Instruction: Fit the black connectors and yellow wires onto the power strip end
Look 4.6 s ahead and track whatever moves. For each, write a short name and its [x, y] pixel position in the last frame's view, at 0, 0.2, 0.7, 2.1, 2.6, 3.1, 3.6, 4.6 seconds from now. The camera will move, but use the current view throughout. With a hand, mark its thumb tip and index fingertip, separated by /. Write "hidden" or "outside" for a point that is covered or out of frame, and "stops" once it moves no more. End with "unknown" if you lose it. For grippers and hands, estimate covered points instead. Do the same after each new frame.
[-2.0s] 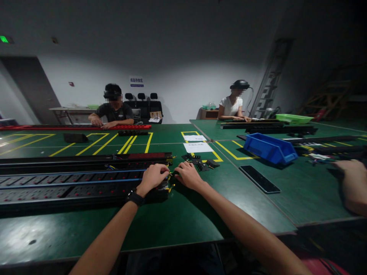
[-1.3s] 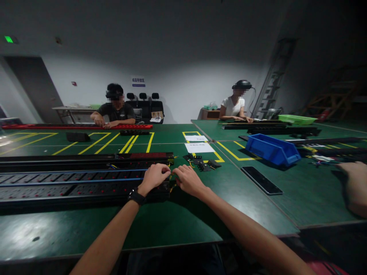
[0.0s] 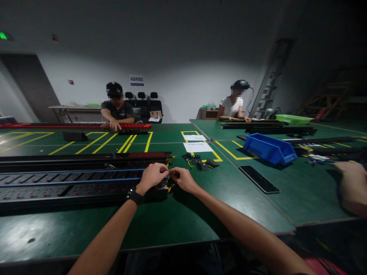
right hand: [173, 177]/[168, 174] [174, 176]/[168, 173] [174, 176]/[169, 173] [174, 176]/[174, 176] [173, 174]/[175, 178] [174, 174]/[172, 175] [197, 154]/[195, 154] [182, 170]/[179, 172]

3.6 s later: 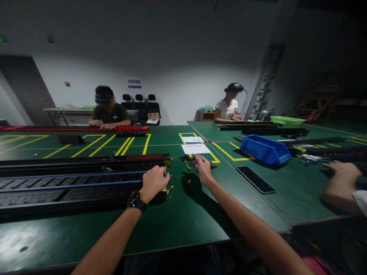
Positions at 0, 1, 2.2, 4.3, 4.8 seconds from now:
black connector module with yellow wire: [194, 163] [195, 164] [194, 162] [189, 161] [185, 163]
right hand: [196, 156]/[193, 155] [180, 172]/[178, 174] [191, 164]/[195, 158] [191, 154]/[189, 162] [184, 161]/[185, 167]

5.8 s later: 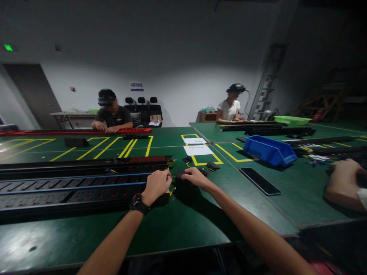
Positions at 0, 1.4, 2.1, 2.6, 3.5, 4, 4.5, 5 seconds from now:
black connector module with yellow wire: [180, 175] [179, 180] [177, 179] [176, 181] stops
right hand: [182, 177]/[186, 180] [177, 185]/[174, 179] [176, 187]/[169, 178] [178, 188]/[169, 180] [178, 189]/[169, 173] stops

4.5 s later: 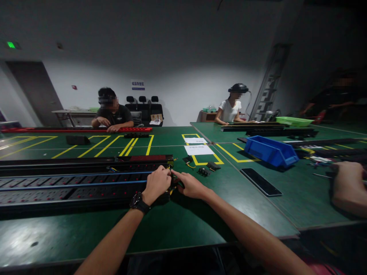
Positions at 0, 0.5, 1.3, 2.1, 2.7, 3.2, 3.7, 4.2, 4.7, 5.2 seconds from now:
right hand: [180, 187]/[171, 170] [180, 187]/[170, 171] [182, 186]/[170, 171] [179, 186]/[169, 171] [181, 186]/[169, 172] [180, 186]/[169, 172] [179, 185]/[169, 172] [179, 187]/[170, 172] [183, 176]/[177, 167] [198, 168]/[198, 169]

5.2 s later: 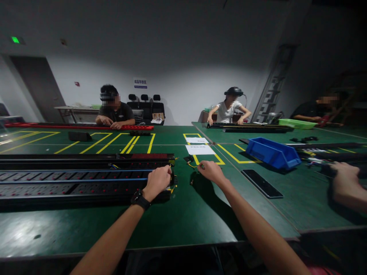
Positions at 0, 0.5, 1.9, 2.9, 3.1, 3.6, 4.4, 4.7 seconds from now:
short yellow wire: [192, 182] [186, 180] [187, 182] [186, 180] [184, 175] [176, 176] [174, 184] [174, 185]
left hand: [167, 173]/[170, 174] [167, 174]/[170, 175] [168, 173]/[171, 175] [167, 174]/[170, 176] [167, 174]/[170, 176] [168, 173]/[170, 173] [172, 196]/[169, 193] [172, 196]/[169, 194]
right hand: [199, 167]/[200, 168] [185, 184]/[186, 182] [201, 164]/[205, 170] [189, 181]/[188, 181] [186, 176]/[185, 176] [177, 176]/[176, 175] [176, 182]/[178, 180] [176, 184]/[178, 180]

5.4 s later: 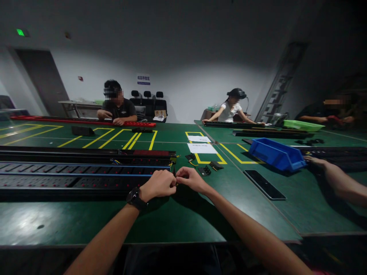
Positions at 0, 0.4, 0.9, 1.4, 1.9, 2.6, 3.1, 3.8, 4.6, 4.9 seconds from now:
left hand: [173, 187]/[171, 190] [175, 191]/[169, 190] [177, 176]/[176, 177] [177, 178]/[178, 178] [171, 179]/[171, 180] [170, 181]/[170, 183] [169, 181]/[170, 184] [169, 181]/[171, 184] [173, 183]/[176, 184] [174, 180]/[175, 182]
right hand: [175, 180]/[177, 177] [174, 180]/[175, 178] [174, 178]/[179, 174] [175, 178]/[177, 172] [178, 185]/[178, 185] stops

